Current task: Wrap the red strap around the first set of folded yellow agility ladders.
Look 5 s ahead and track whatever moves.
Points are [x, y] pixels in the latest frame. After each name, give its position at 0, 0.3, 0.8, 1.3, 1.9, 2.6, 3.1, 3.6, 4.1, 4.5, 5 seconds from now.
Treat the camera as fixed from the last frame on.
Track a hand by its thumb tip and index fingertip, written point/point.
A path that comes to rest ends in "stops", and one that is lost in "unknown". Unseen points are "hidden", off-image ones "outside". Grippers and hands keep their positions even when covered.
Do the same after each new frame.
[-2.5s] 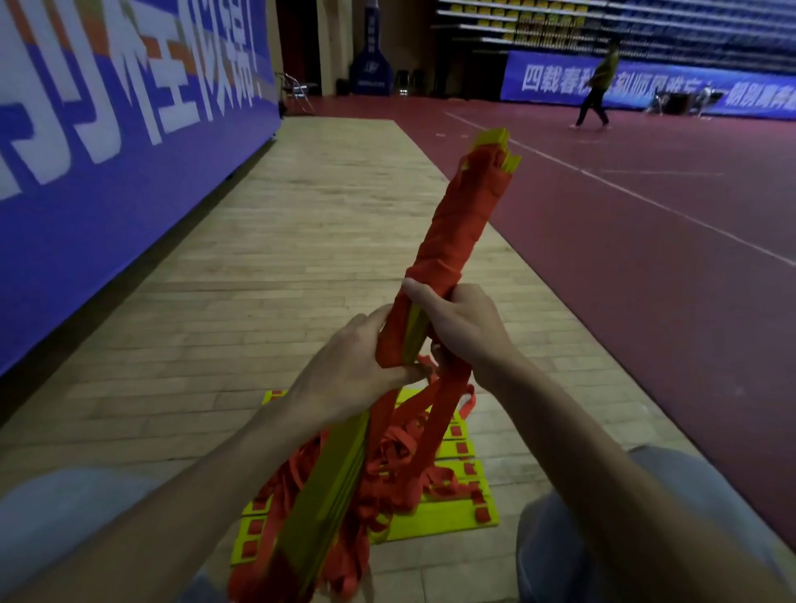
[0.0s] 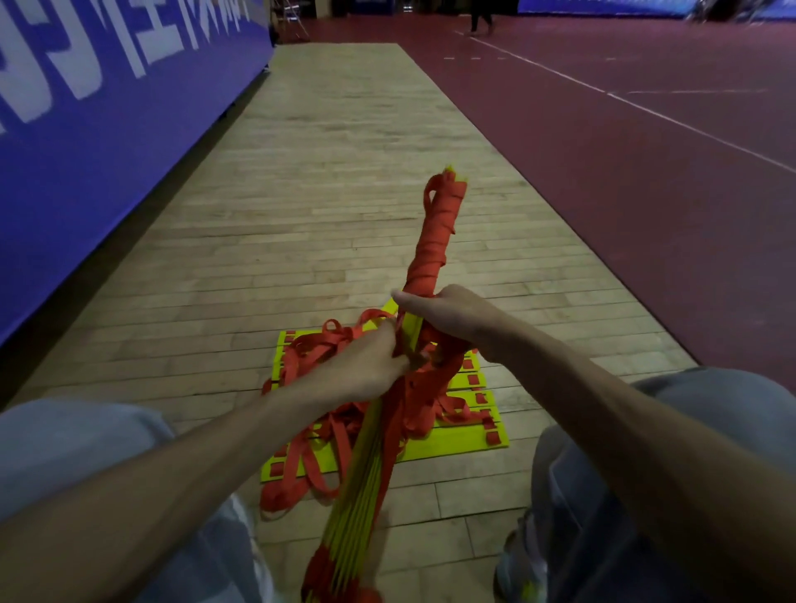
folded yellow agility ladder bundle: [398, 361] [408, 331] [377, 332] [383, 329] [400, 327] [398, 319] [393, 316] [383, 313] [406, 303] [409, 304] [356, 290]
red strap: [442, 354] [449, 344] [444, 349] [442, 335] [457, 334] [444, 343] [446, 333] [465, 339] [448, 332] [453, 344] [422, 365]
left hand: [421, 349]/[405, 323] [429, 316]/[399, 279] [422, 309]/[407, 318] [404, 308]/[404, 324] [428, 326]/[433, 348] [411, 333]/[392, 326] [419, 323]/[434, 341] [412, 328]/[406, 321] [422, 326]/[408, 275] [347, 256]/[370, 242] [379, 213]/[381, 215]
right hand: [389, 293]/[413, 326] [421, 269]/[429, 297] [392, 287]/[419, 326] [407, 260]/[402, 300] [417, 237]/[422, 293] [406, 277]/[403, 308] [402, 257]/[409, 281] [416, 320]/[429, 328] [394, 266]/[407, 292] [386, 278]/[392, 303] [352, 343]/[373, 353]

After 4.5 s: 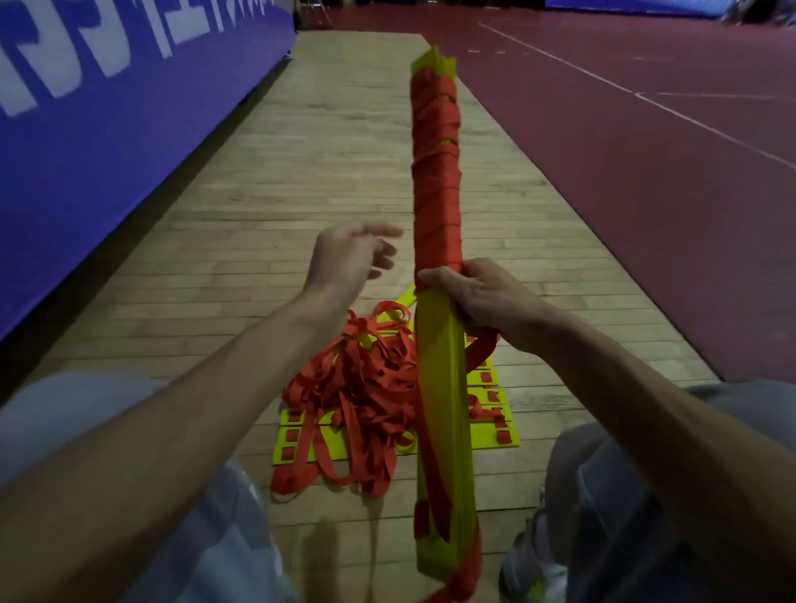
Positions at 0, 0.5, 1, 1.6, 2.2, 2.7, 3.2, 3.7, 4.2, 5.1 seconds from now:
folded yellow agility ladder bundle: [439, 298] [389, 281] [398, 308] [388, 300] [369, 287] [394, 261] [364, 292] [395, 297] [383, 299] [363, 269]
red strap: [483, 342] [452, 361] [421, 319] [440, 347] [412, 328] [406, 301] [406, 322] [407, 317] [423, 323] [407, 318]
left hand: [379, 246]/[403, 233] [417, 204]/[417, 205] [367, 213]/[375, 220] [405, 210]/[394, 202] [378, 199]/[351, 191] [413, 209]/[408, 197] [387, 212]/[365, 202] [397, 252]/[397, 234] [410, 200]/[410, 219] [373, 210]/[339, 209]
right hand: [418, 270]/[421, 296] [382, 335]/[401, 346] [367, 342]/[416, 343] [383, 341]/[390, 347] [390, 326]/[416, 347] [371, 317]/[406, 330] [358, 359]/[378, 351] [377, 348]/[399, 356] [375, 357]/[372, 357] [405, 304]/[415, 326]

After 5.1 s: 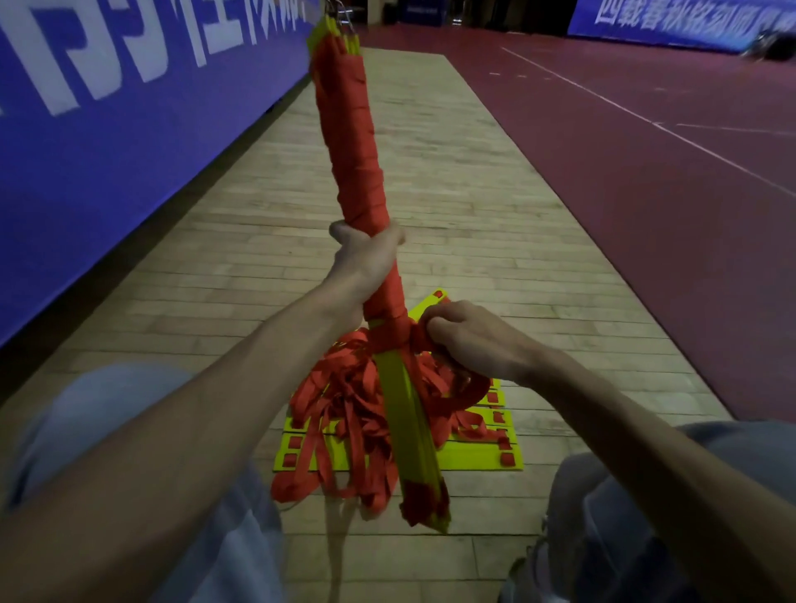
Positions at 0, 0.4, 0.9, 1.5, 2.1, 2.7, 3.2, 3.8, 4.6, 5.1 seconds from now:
folded yellow agility ladder bundle: [383, 286] [390, 310] [411, 285] [383, 296] [414, 304] [399, 263] [391, 286] [390, 288] [410, 286] [383, 294]
red strap: [425, 338] [411, 338] [432, 305] [436, 335] [440, 336] [468, 336] [451, 329] [439, 319] [429, 305] [427, 342]
left hand: [397, 229]/[364, 226] [422, 256]/[401, 256] [426, 221]/[422, 223] [419, 222]/[400, 228] [437, 264]/[425, 249] [413, 205]/[420, 196] [408, 190]/[421, 225] [430, 220]/[408, 223] [428, 199]/[425, 214] [431, 221]/[416, 221]
right hand: [424, 324]/[433, 347] [360, 387]/[420, 346] [395, 310]/[417, 326] [436, 333]/[440, 361] [401, 361]/[440, 359] [432, 294]/[429, 331] [479, 334]/[462, 341] [394, 332]/[438, 343] [385, 317]/[408, 339] [394, 352]/[423, 382]

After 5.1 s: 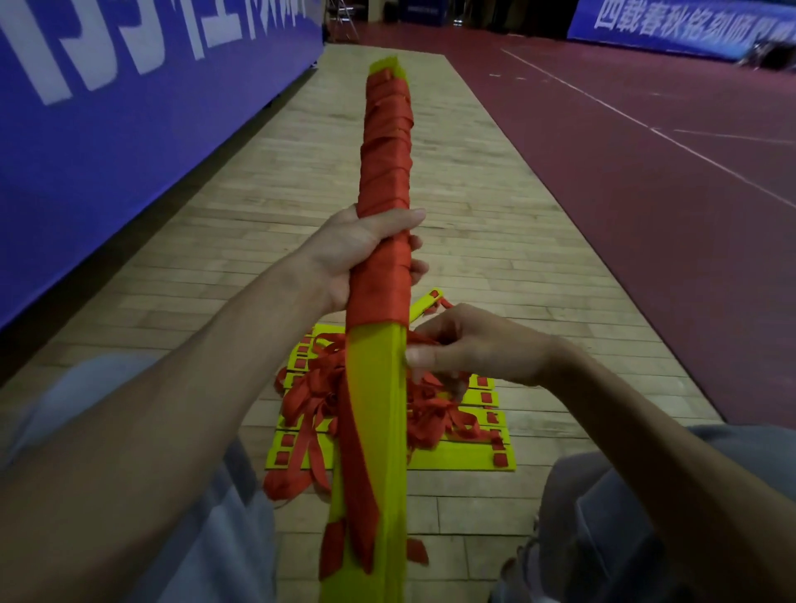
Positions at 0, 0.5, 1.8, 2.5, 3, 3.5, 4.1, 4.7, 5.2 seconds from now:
folded yellow agility ladder bundle: [379, 292] [388, 284] [375, 284] [386, 285] [384, 268] [372, 273] [388, 247] [400, 285] [380, 268]
red strap: [423, 341] [428, 338] [433, 331] [431, 346] [425, 299] [420, 338] [438, 316] [416, 332] [406, 320]
left hand: [430, 219]/[415, 219] [399, 228]/[393, 221] [405, 231]/[396, 224] [442, 238]/[417, 230] [406, 178]/[408, 201] [410, 203]/[401, 208] [420, 189]/[373, 180] [412, 235]/[390, 229] [400, 209]/[368, 195]
right hand: [390, 350]/[418, 381] [433, 326]/[422, 344] [451, 334]/[444, 334] [383, 317]/[433, 348] [381, 319]/[412, 343] [409, 357]/[411, 353] [465, 322]/[434, 331] [372, 355]/[410, 365] [362, 344]/[379, 365]

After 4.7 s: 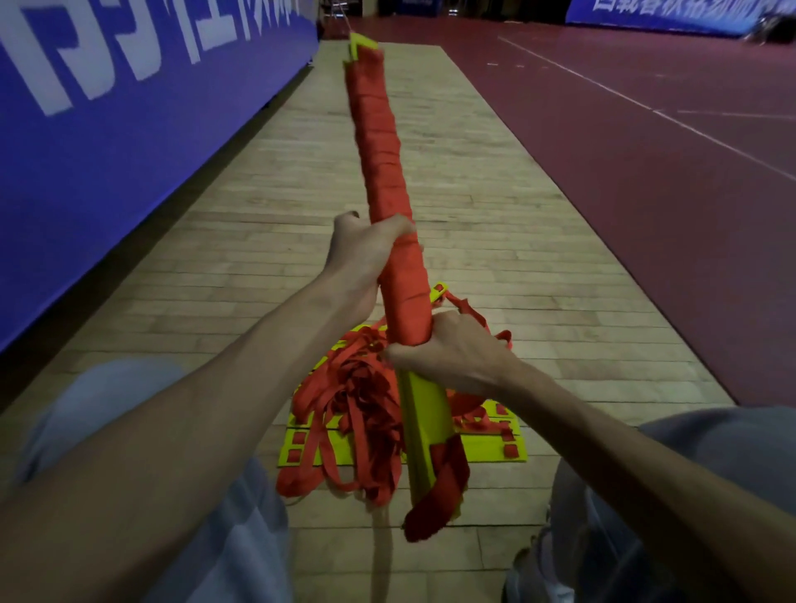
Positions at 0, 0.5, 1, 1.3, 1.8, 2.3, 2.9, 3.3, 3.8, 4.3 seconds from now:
folded yellow agility ladder bundle: [403, 280] [382, 263] [400, 252] [402, 248] [363, 245] [379, 250] [393, 281] [386, 257] [351, 247] [376, 242]
red strap: [420, 326] [410, 314] [430, 313] [430, 304] [426, 328] [416, 321] [414, 354] [415, 302] [410, 333] [446, 328]
left hand: [413, 230]/[391, 224] [400, 203]/[367, 191] [426, 198]/[411, 191] [434, 184]/[419, 174] [383, 185]/[365, 163] [422, 221]/[392, 192] [421, 242]/[397, 236] [389, 171]/[387, 180] [381, 185]/[363, 187] [399, 187]/[372, 191]
right hand: [378, 350]/[416, 359] [366, 339]/[385, 359] [385, 353]/[418, 354] [383, 346]/[409, 351] [460, 327]/[433, 343] [387, 330]/[433, 352] [371, 376]/[425, 380] [403, 328]/[399, 345] [395, 350]/[405, 369] [404, 304]/[425, 351]

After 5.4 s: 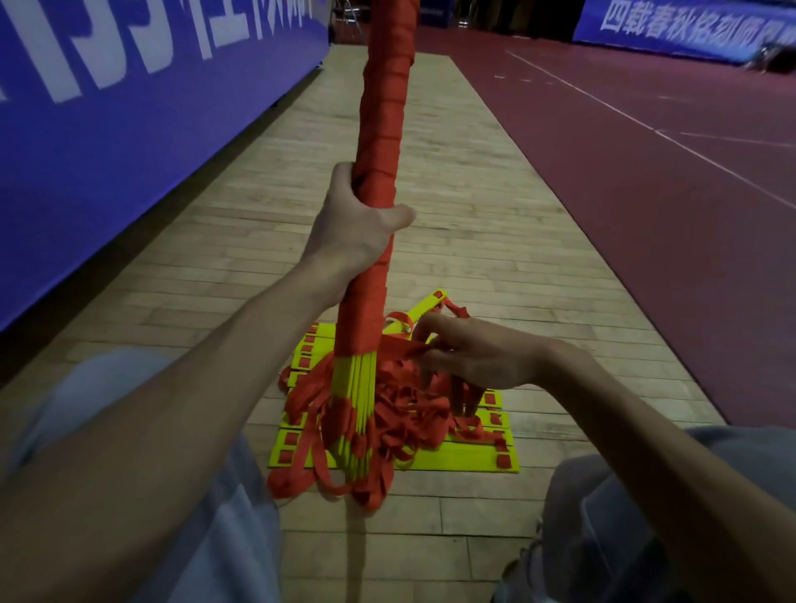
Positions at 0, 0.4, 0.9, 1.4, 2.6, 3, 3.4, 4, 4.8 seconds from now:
folded yellow agility ladder bundle: [372, 242] [385, 225] [391, 246] [397, 228] [381, 231] [409, 232] [388, 221] [380, 214] [401, 250]
red strap: [405, 348] [416, 324] [420, 320] [415, 276] [416, 324] [449, 306] [430, 350] [401, 330] [439, 332]
left hand: [416, 203]/[380, 175] [399, 188]/[361, 166] [407, 207]/[380, 201] [427, 198]/[424, 205] [407, 211]/[379, 208] [431, 207]/[433, 220] [429, 219]/[406, 185] [402, 205]/[374, 176] [421, 237]/[442, 229]
right hand: [415, 354]/[415, 353] [396, 302]/[429, 339] [373, 344]/[401, 350] [412, 272]/[402, 348] [363, 343]/[424, 353] [402, 326]/[417, 352] [419, 377]/[433, 382] [401, 335]/[411, 354] [403, 362]/[433, 384]

